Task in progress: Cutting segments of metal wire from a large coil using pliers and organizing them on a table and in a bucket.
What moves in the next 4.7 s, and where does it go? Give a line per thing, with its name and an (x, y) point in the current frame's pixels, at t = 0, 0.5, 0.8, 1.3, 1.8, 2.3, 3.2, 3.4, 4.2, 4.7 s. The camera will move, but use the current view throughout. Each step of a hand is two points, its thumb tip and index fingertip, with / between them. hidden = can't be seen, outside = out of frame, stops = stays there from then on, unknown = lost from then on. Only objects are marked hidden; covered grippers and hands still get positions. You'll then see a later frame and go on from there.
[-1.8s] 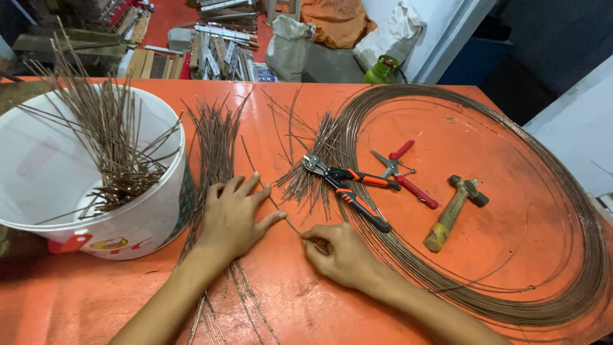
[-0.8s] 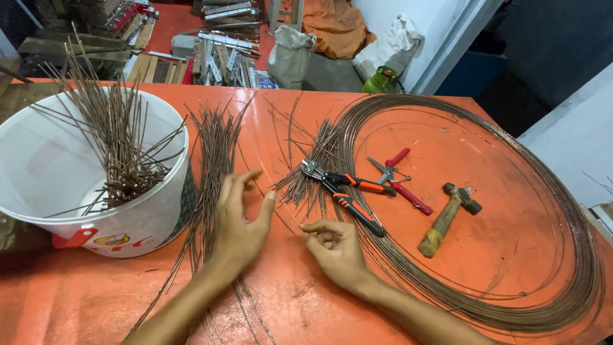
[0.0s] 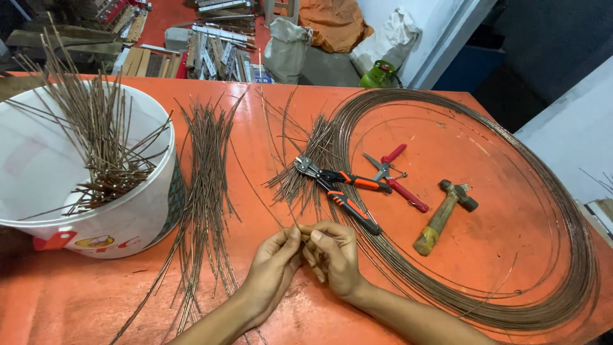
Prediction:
black and orange wire cutters: (334, 184) (334, 184) (334, 184) (331, 184) (351, 201) (344, 227) (341, 232) (342, 231) (337, 233) (334, 231)
left hand: (297, 231)/(314, 236) (297, 231)/(313, 240) (292, 233)/(299, 247) (293, 227)/(294, 245) (292, 225)/(295, 237) (292, 225)/(290, 239) (293, 229)/(290, 237) (294, 229)/(291, 235) stops
right hand: (313, 232)/(299, 237) (310, 234)/(293, 238) (326, 217)/(331, 188) (329, 216)/(343, 172) (384, 226)/(343, 194) (375, 244)/(338, 221) (344, 248)/(324, 234) (347, 249)/(322, 229) (356, 246)/(352, 250) (350, 241)/(354, 245)

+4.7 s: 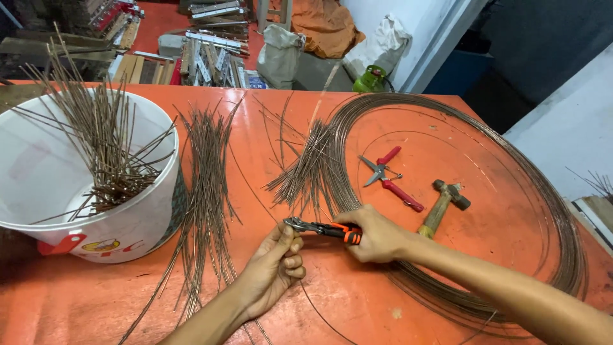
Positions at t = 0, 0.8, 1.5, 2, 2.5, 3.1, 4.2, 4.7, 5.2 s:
black and orange wire cutters: (333, 231) (336, 199) (328, 171) (324, 175) stops
long copper wire strand: (289, 229) (286, 226) (274, 215) (248, 185) (276, 234) (286, 227) (281, 226) (276, 226) (277, 230)
left hand: (292, 230)/(289, 233) (290, 226)/(288, 234) (277, 217)/(277, 223) (248, 185)/(255, 189) (223, 166)/(230, 172) (265, 209)/(258, 187) (262, 209)/(258, 186) (262, 206)/(257, 189) (272, 211)/(256, 188)
right hand: (349, 241)/(353, 243) (328, 223)/(350, 224) (306, 185)/(333, 158) (311, 190)/(320, 163) (333, 286)/(319, 268) (291, 231)/(287, 219) (287, 234)/(278, 224) (286, 235)/(275, 232) (283, 241)/(273, 233)

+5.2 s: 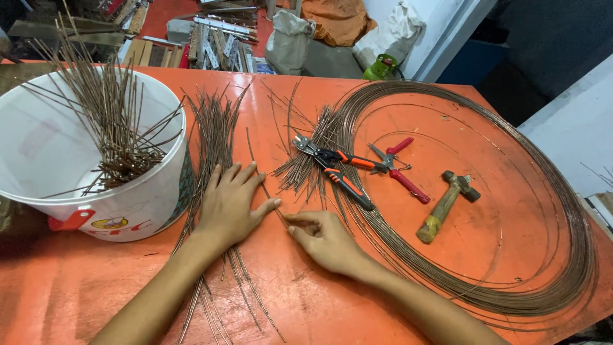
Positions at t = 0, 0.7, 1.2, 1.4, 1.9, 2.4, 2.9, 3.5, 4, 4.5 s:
long copper wire strand: (284, 218) (289, 229) (288, 231) (287, 231) (294, 225) (295, 219) (304, 212) (303, 214) (301, 218) (300, 220)
left hand: (279, 199)/(263, 175) (280, 203)/(262, 177) (279, 204)/(262, 177) (279, 204)/(262, 177) (276, 197)/(263, 174) (281, 199)/(231, 163) (302, 217)/(306, 217) (305, 217)/(312, 224) (304, 222)/(305, 231) (300, 217)/(300, 248)
right hand: (289, 228)/(279, 220) (299, 242)/(288, 234) (297, 242)/(287, 232) (296, 243)/(289, 236) (303, 233)/(293, 230) (305, 228)/(296, 226) (319, 214)/(304, 219) (319, 219)/(304, 223) (336, 216)/(324, 205) (332, 229)/(320, 212)

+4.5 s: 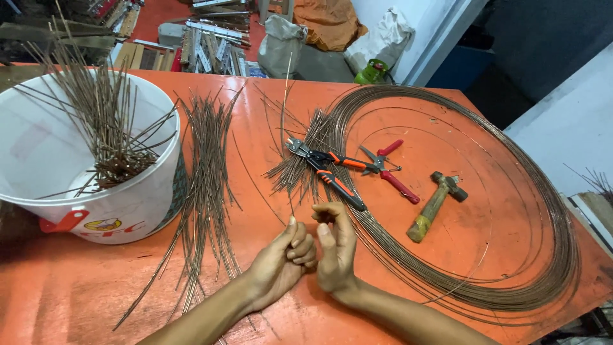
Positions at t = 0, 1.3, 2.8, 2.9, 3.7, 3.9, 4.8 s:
black and orange wire cutters: (326, 166) (340, 199) (332, 216) (331, 216) (329, 212) (331, 207) (335, 162)
right hand: (324, 226)/(313, 210) (379, 214)/(334, 199) (356, 222)/(344, 228) (356, 223)/(338, 227) (348, 221)/(341, 224) (345, 217)/(349, 223) (324, 179)/(341, 156)

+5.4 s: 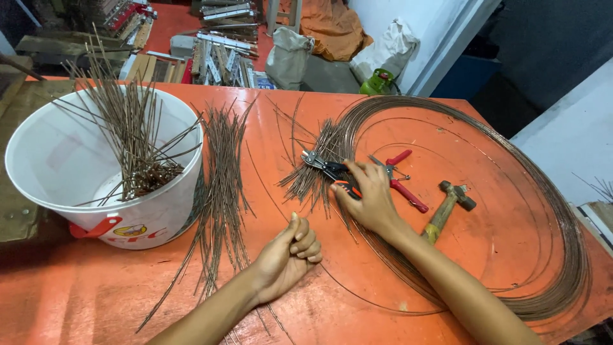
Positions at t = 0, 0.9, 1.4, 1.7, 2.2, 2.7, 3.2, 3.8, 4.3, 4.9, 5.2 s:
black and orange wire cutters: (340, 174) (341, 177) (344, 177) (345, 175) (343, 174) (343, 212) (345, 219) stops
long copper wire strand: (294, 215) (359, 245) (384, 231) (388, 228) (394, 224) (399, 227) (395, 223) (395, 222) (390, 225) (410, 224) (429, 232)
left hand: (295, 212)/(298, 239) (265, 182)/(289, 183) (336, 188)/(337, 163) (358, 204)/(354, 160) (356, 197)/(351, 157) (351, 247)/(359, 199) (355, 255)/(362, 208) (368, 187)/(367, 179) (378, 178)/(373, 158) (401, 169)/(383, 144) (375, 153)/(354, 131)
right hand: (334, 187)/(344, 161) (376, 255)/(369, 248) (387, 229)/(384, 223) (387, 226)/(385, 221) (393, 225)/(392, 219) (400, 227)/(396, 224) (396, 225)/(392, 222) (396, 226)/(393, 221) (395, 229)/(392, 224) (412, 227)/(411, 219) (437, 237)/(435, 232)

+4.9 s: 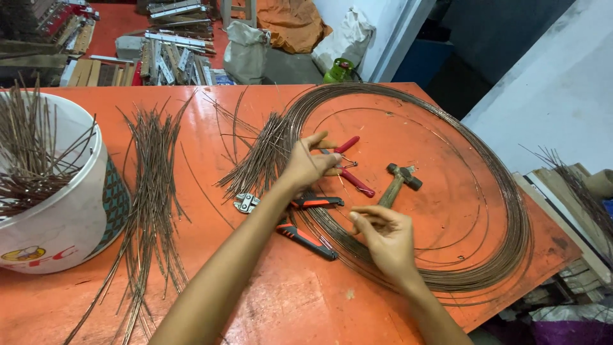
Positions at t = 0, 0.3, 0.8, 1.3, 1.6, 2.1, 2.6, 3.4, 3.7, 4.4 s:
long copper wire strand: (352, 212) (368, 218) (323, 236) (351, 272) (359, 276) (342, 273) (318, 296) (281, 85) (265, 98) (233, 134)
left hand: (342, 157)/(325, 133) (311, 143)/(293, 122) (297, 168)/(273, 127) (208, 83)/(217, 83) (200, 100)/(207, 93) (191, 96)/(203, 89) (178, 112)/(186, 110) (188, 126)/(201, 131) (194, 131)/(202, 139) (229, 139)/(233, 142)
right hand: (350, 215)/(349, 207) (371, 223)/(369, 218) (333, 237)/(321, 218) (355, 269)/(357, 260) (360, 275)/(361, 265) (349, 266)/(344, 259) (403, 172)/(383, 166) (381, 85)/(386, 86) (334, 83)/(344, 85) (228, 115)/(248, 92)

